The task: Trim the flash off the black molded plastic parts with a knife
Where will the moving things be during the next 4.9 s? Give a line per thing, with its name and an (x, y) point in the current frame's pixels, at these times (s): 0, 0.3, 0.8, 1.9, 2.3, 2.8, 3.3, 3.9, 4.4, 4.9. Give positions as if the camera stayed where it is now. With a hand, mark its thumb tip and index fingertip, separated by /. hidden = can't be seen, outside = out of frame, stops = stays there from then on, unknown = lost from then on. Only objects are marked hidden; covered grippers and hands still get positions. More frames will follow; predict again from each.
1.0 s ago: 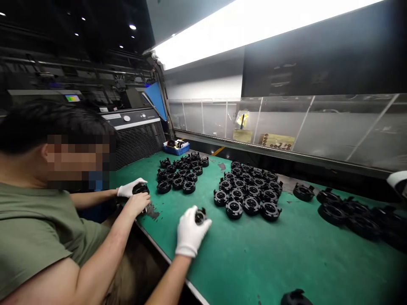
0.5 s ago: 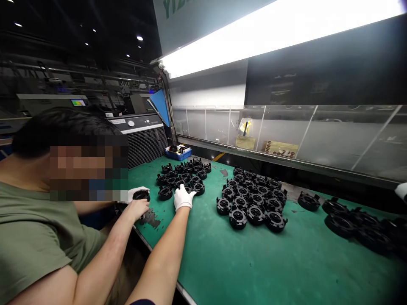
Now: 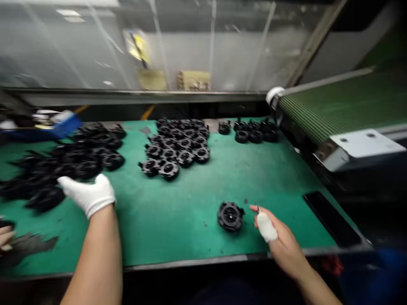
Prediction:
black molded plastic part: (230, 217) (237, 216) (230, 225) (215, 214) (190, 229) (192, 234) (194, 235) (213, 240) stops
small trimming knife: (259, 212) (263, 217) (253, 231) (242, 193) (249, 203) (212, 244) (232, 202) (229, 238) stops
left hand: (118, 171)/(93, 164) (248, 233)/(226, 194) (239, 238)/(231, 202) (228, 229)/(210, 197) (193, 223)/(188, 193) (203, 242)/(186, 212) (207, 246)/(190, 217) (230, 258)/(208, 219) (229, 251)/(209, 219) (230, 253)/(207, 218)
right hand: (259, 224)/(250, 214) (273, 227)/(261, 216) (269, 237)/(253, 225) (258, 199)/(249, 192) (258, 211)/(247, 204) (232, 255)/(214, 239) (244, 216)/(231, 204) (245, 245)/(229, 233) (248, 247)/(229, 233) (249, 250)/(230, 234)

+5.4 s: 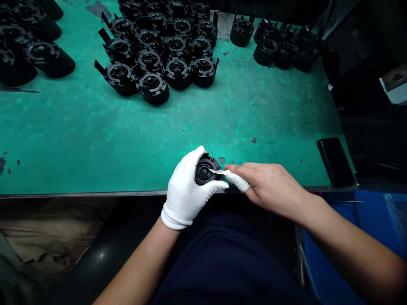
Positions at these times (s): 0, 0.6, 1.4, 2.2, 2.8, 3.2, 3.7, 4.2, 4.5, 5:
small trimming knife: (223, 172) (223, 172) (225, 171) (231, 164) (216, 163) (215, 169) (223, 162) (219, 172) (219, 174) (218, 169)
left hand: (226, 186)/(202, 150) (226, 184)/(202, 150) (227, 188)/(206, 148) (222, 189)/(207, 145) (225, 179)/(197, 141) (225, 180)/(197, 143) (225, 181)/(196, 143) (224, 180)/(198, 144) stops
right hand: (246, 180)/(227, 169) (248, 182)/(227, 168) (242, 179)/(228, 171) (243, 177)/(231, 168) (228, 170)/(217, 167) (230, 174)/(221, 171) (238, 174)/(222, 168) (234, 182)/(221, 181) (235, 183)/(222, 183) (241, 178)/(231, 181)

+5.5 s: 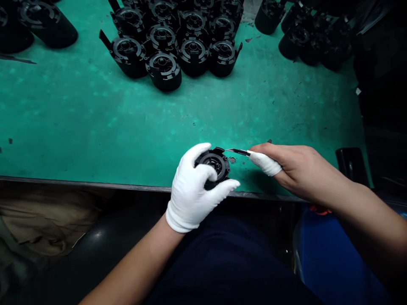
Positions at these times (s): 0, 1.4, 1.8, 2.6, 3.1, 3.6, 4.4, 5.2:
black molded plastic part: (214, 167) (215, 168) (219, 167) (231, 162) (235, 163) stops
small trimming knife: (245, 152) (232, 174) (241, 152) (251, 172) (252, 144) (252, 169) (246, 163) (252, 166)
left hand: (234, 185)/(214, 178) (234, 181)/(213, 152) (234, 209)/(212, 174) (251, 177)/(227, 141) (245, 205)/(222, 164) (251, 180)/(229, 143) (250, 179)/(230, 149) (252, 175)/(230, 153)
right hand: (259, 164)/(248, 159) (249, 185)/(235, 180) (236, 165)/(231, 153) (270, 185)/(249, 176) (265, 160)/(249, 148) (273, 181)/(252, 170) (262, 171)/(251, 159) (267, 176)/(254, 165)

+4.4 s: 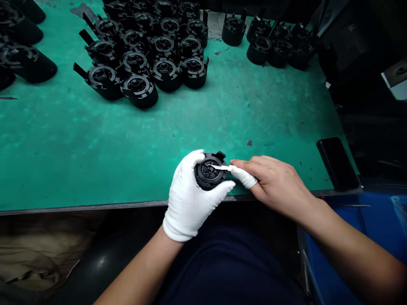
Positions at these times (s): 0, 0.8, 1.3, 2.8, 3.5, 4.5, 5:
black molded plastic part: (209, 171) (212, 169) (212, 169) (211, 173) (211, 174) (197, 174) (198, 173)
small trimming knife: (227, 168) (233, 171) (236, 168) (229, 183) (229, 181) (220, 171) (218, 163)
left hand: (230, 184)/(205, 157) (231, 180)/(206, 162) (231, 179)/(208, 162) (230, 186)/(207, 156) (230, 187)/(209, 157) (215, 186)/(191, 146) (211, 183)/(193, 145)
right hand: (242, 174)/(231, 164) (248, 179)/(235, 169) (251, 176)/(240, 168) (254, 195)/(231, 182) (251, 190)/(228, 182) (233, 174)/(221, 168) (235, 166)/(220, 160)

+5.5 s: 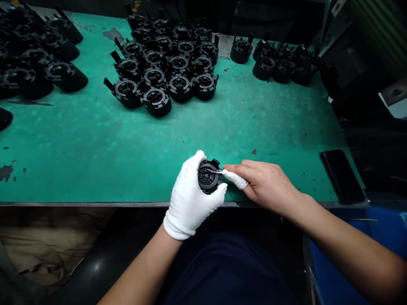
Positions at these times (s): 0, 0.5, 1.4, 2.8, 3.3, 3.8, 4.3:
black molded plastic part: (209, 175) (209, 176) (206, 178) (203, 177) (200, 178) (195, 180) (192, 182)
small trimming knife: (222, 172) (222, 167) (224, 182) (218, 214) (219, 241) (262, 188) (249, 174)
left hand: (222, 185)/(202, 154) (219, 181)/(200, 154) (218, 191)/(208, 152) (216, 187)/(193, 155) (218, 189)/(189, 160) (207, 189)/(186, 159) (202, 193)/(189, 159)
right hand: (240, 177)/(224, 169) (242, 176)/(228, 166) (248, 190)/(226, 182) (214, 239)/(207, 244) (213, 222)/(209, 233) (263, 185)/(254, 190) (252, 180)/(240, 178)

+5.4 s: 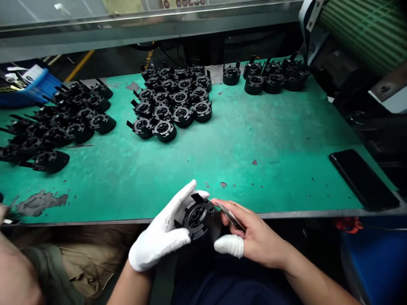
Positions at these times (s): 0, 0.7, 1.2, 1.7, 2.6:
black molded plastic part: (202, 220) (202, 211) (202, 211) (202, 212) (206, 224)
small trimming knife: (230, 215) (224, 216) (223, 214) (229, 200) (226, 227)
left hand: (190, 234)/(194, 186) (198, 212)/(204, 192) (197, 213)/(204, 193) (198, 213)/(205, 192) (203, 222)/(203, 211)
right hand: (217, 251)/(210, 203) (244, 216)/(227, 203) (243, 220)/(225, 208) (242, 209)/(229, 196) (236, 232)/(228, 244)

